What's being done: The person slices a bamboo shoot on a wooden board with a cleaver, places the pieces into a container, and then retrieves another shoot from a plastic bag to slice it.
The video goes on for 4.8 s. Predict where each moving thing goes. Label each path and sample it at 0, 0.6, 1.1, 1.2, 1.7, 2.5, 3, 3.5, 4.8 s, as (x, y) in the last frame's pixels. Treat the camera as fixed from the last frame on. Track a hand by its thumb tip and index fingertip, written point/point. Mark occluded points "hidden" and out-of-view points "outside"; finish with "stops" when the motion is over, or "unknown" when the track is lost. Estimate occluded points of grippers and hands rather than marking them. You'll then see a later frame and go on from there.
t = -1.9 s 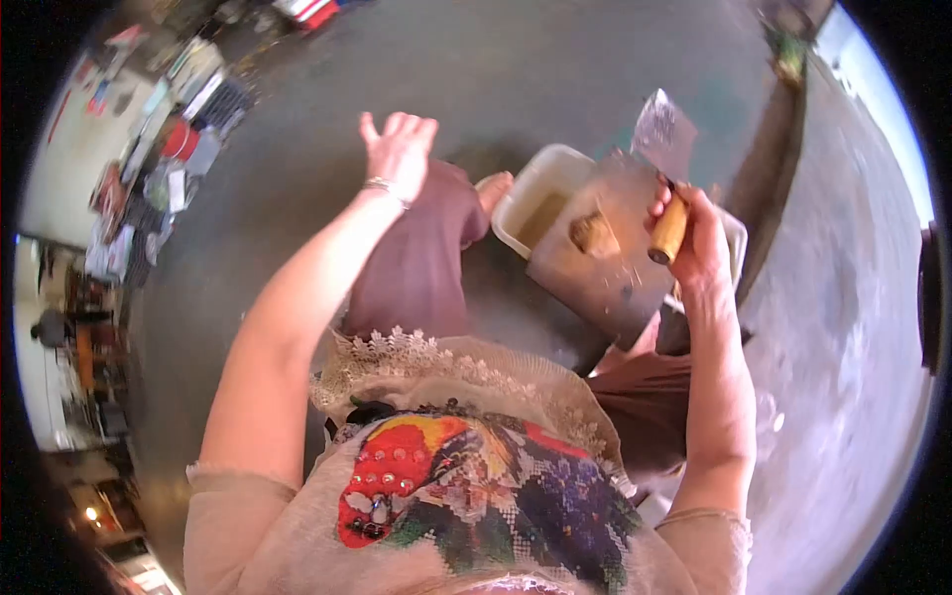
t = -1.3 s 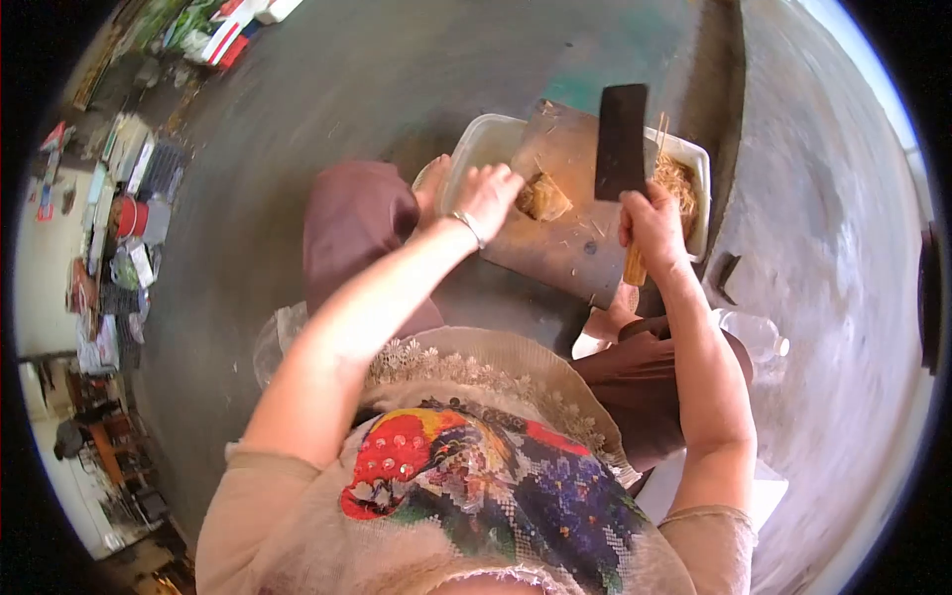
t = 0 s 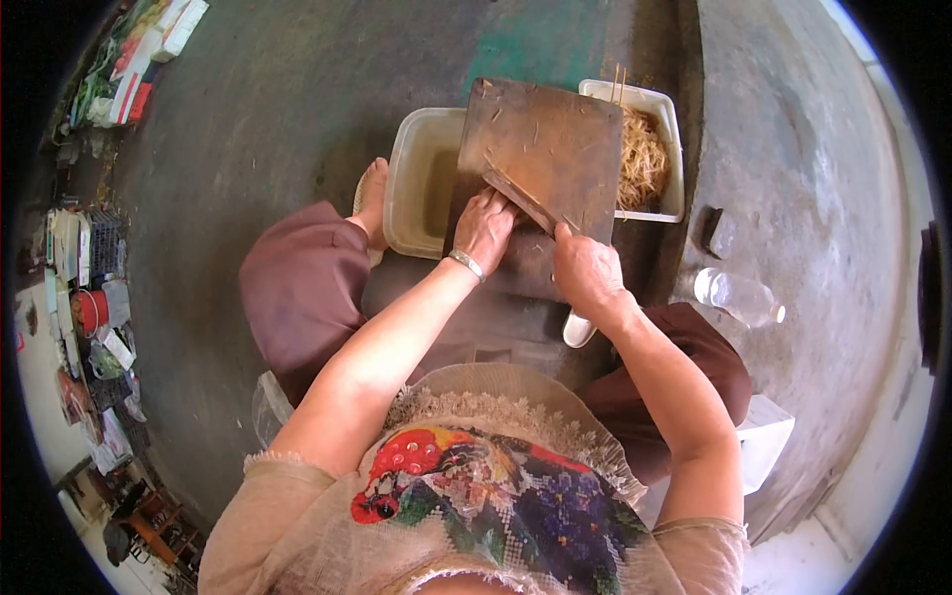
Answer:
cleaver with wooden handle: (535, 211) (524, 194) (538, 218) (529, 205) (542, 220) (515, 195) (516, 197) stops
right hand: (570, 254)/(569, 241) (556, 235)/(558, 229) (576, 263)/(575, 254) (564, 248)/(562, 240) (577, 262)/(575, 254) (544, 238)/(545, 230) stops

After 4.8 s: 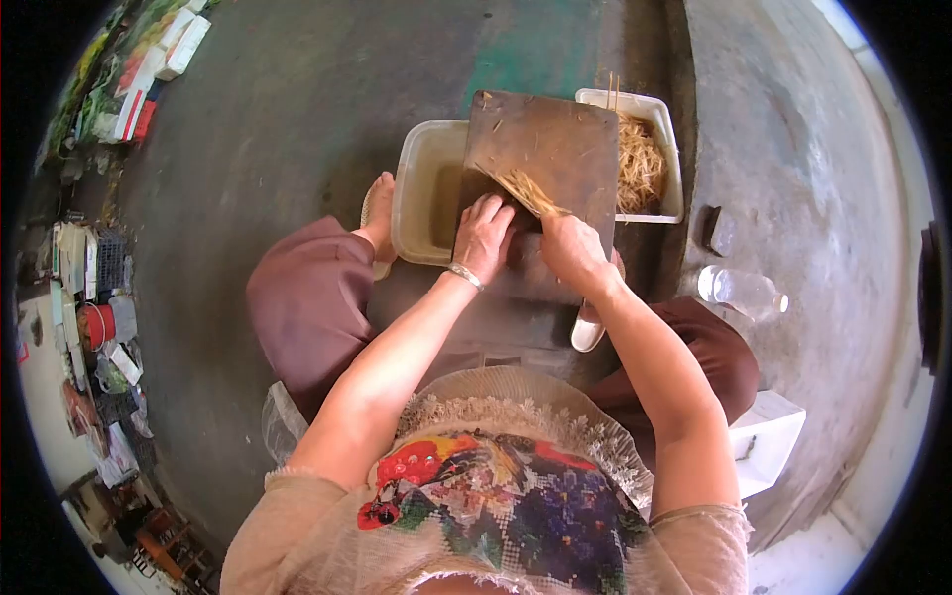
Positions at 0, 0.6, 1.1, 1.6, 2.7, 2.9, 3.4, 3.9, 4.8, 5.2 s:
cleaver with wooden handle: (525, 205) (536, 210) (545, 235) (526, 212) (531, 213) (540, 232) (535, 229) (535, 226) (539, 226) (519, 211)
bunch of sliced bamboo strips: (527, 190) (584, 162) stops
right hand: (552, 239)/(552, 236) (572, 246)/(570, 238) (579, 281)/(579, 275) (554, 252)/(557, 246) (556, 250)/(557, 247) (570, 276)/(570, 270) (567, 269)/(567, 262) (566, 270)/(566, 264) (570, 269)/(570, 263) (550, 248)/(551, 247)

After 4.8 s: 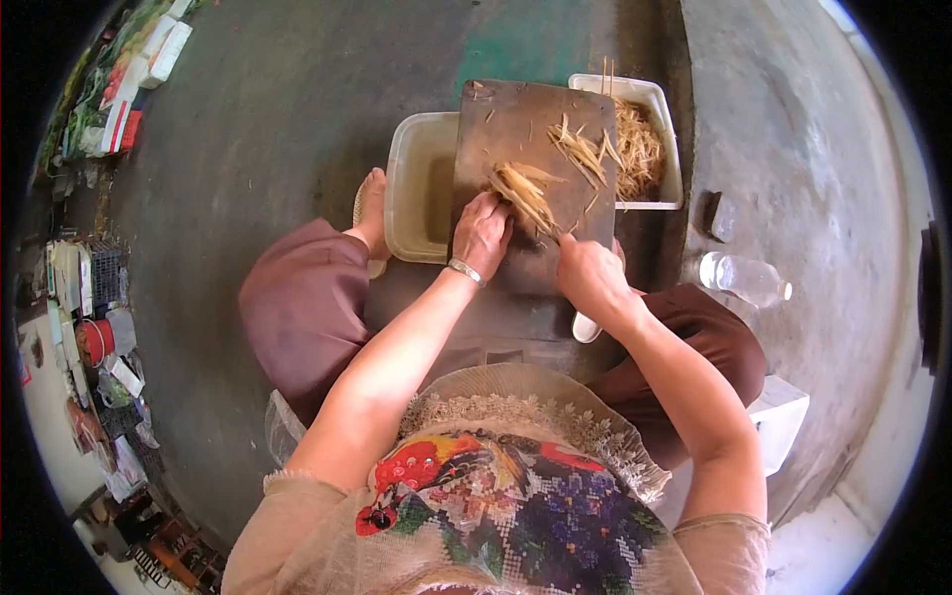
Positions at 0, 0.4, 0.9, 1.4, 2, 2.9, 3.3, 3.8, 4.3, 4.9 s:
cleaver with wooden handle: (537, 220) (516, 205) (521, 203) (532, 232) (532, 226) (522, 212) (505, 204) (518, 213) (507, 207) (518, 209)
right hand: (571, 264)/(570, 258) (549, 242)/(550, 241) (549, 236)/(551, 232) (568, 277)/(569, 273) (567, 271)/(567, 265) (556, 249)/(556, 245) (540, 248)/(541, 244) (547, 250)/(549, 247) (544, 248)/(545, 244) (552, 245)/(552, 243)

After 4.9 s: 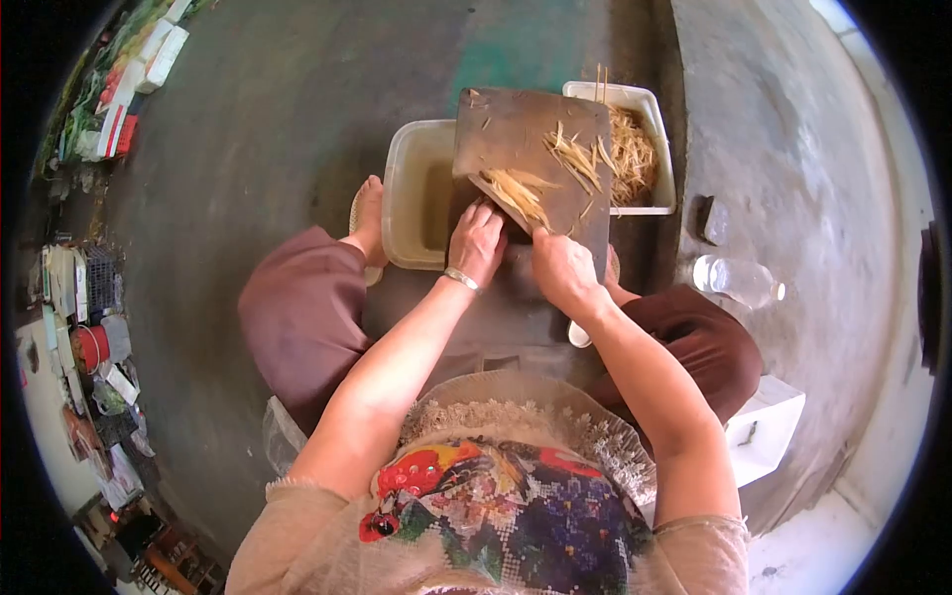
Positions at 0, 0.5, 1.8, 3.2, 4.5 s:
cleaver with wooden handle: (515, 216) (519, 214) (513, 210) (516, 234) (521, 234)
right hand: (549, 251)/(548, 249) (548, 252)/(549, 249) (541, 246)/(542, 242) (549, 277)/(549, 270) (551, 273)/(553, 269)

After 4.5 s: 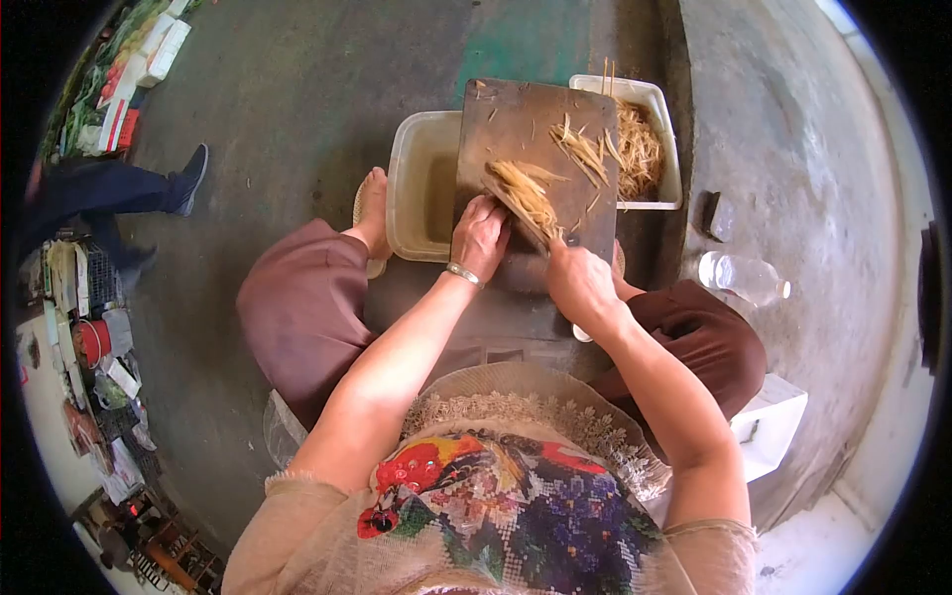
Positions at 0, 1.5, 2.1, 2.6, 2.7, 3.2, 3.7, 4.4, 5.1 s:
cleaver with wooden handle: (528, 226) (520, 219) (511, 209) (520, 216) (520, 230) (526, 239) (526, 235) (525, 226) (529, 204)
left hand: (501, 229)/(509, 206) (498, 228)/(505, 211) (496, 230)/(502, 216) (495, 226)/(500, 217) (496, 225)/(503, 214) (500, 226)/(509, 207) (502, 227)/(511, 211) (503, 229)/(502, 227) (506, 218)/(495, 219)
right hand: (559, 266)/(560, 262) (548, 260)/(552, 259) (542, 246)/(541, 246) (547, 251)/(547, 248) (553, 265)/(555, 261) (559, 280)/(561, 280) (555, 283)/(560, 281) (547, 271)/(553, 270) (562, 249)/(568, 248)

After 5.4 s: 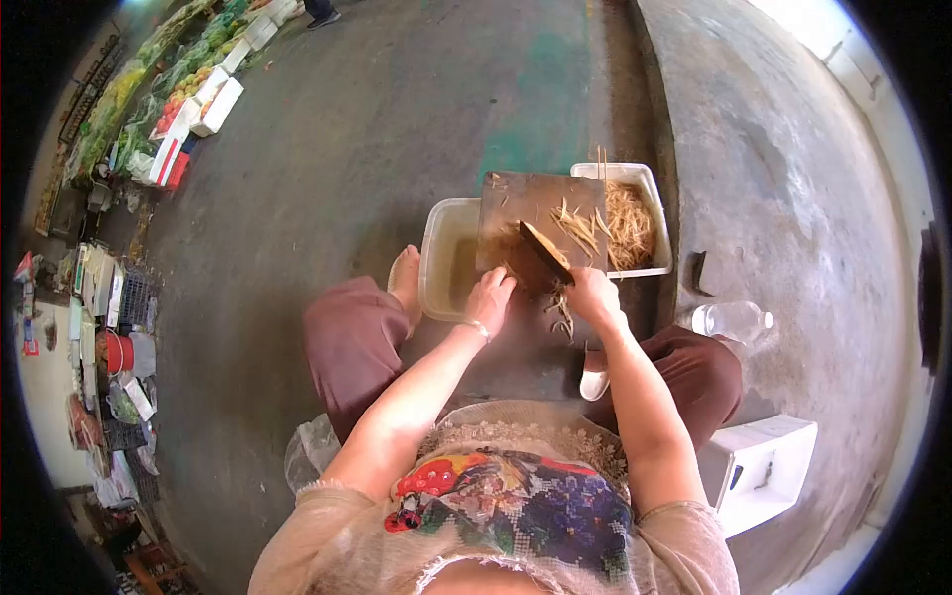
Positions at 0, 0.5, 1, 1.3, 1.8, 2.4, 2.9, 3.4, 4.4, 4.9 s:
cleaver with wooden handle: (549, 256) (547, 251) (622, 221) (586, 237) (580, 282) (586, 218) (622, 223) (618, 230) (591, 249) (566, 255)
bunch of sliced bamboo strips: (553, 244) (564, 232) (611, 220) (621, 221) stops
left hand: (504, 293)/(511, 281) (501, 299)/(506, 287) (448, 287)/(456, 261) (456, 267)/(455, 242) (456, 270)/(455, 246) stops
right hand: (570, 286)/(573, 282) (567, 276)/(571, 271) (640, 233)/(640, 228) (598, 261)/(595, 259) (589, 306)/(588, 303) (599, 243)/(596, 241) (630, 244)/(627, 238) (632, 246)/(627, 241) (601, 248)/(590, 246) (583, 245)/(572, 249)

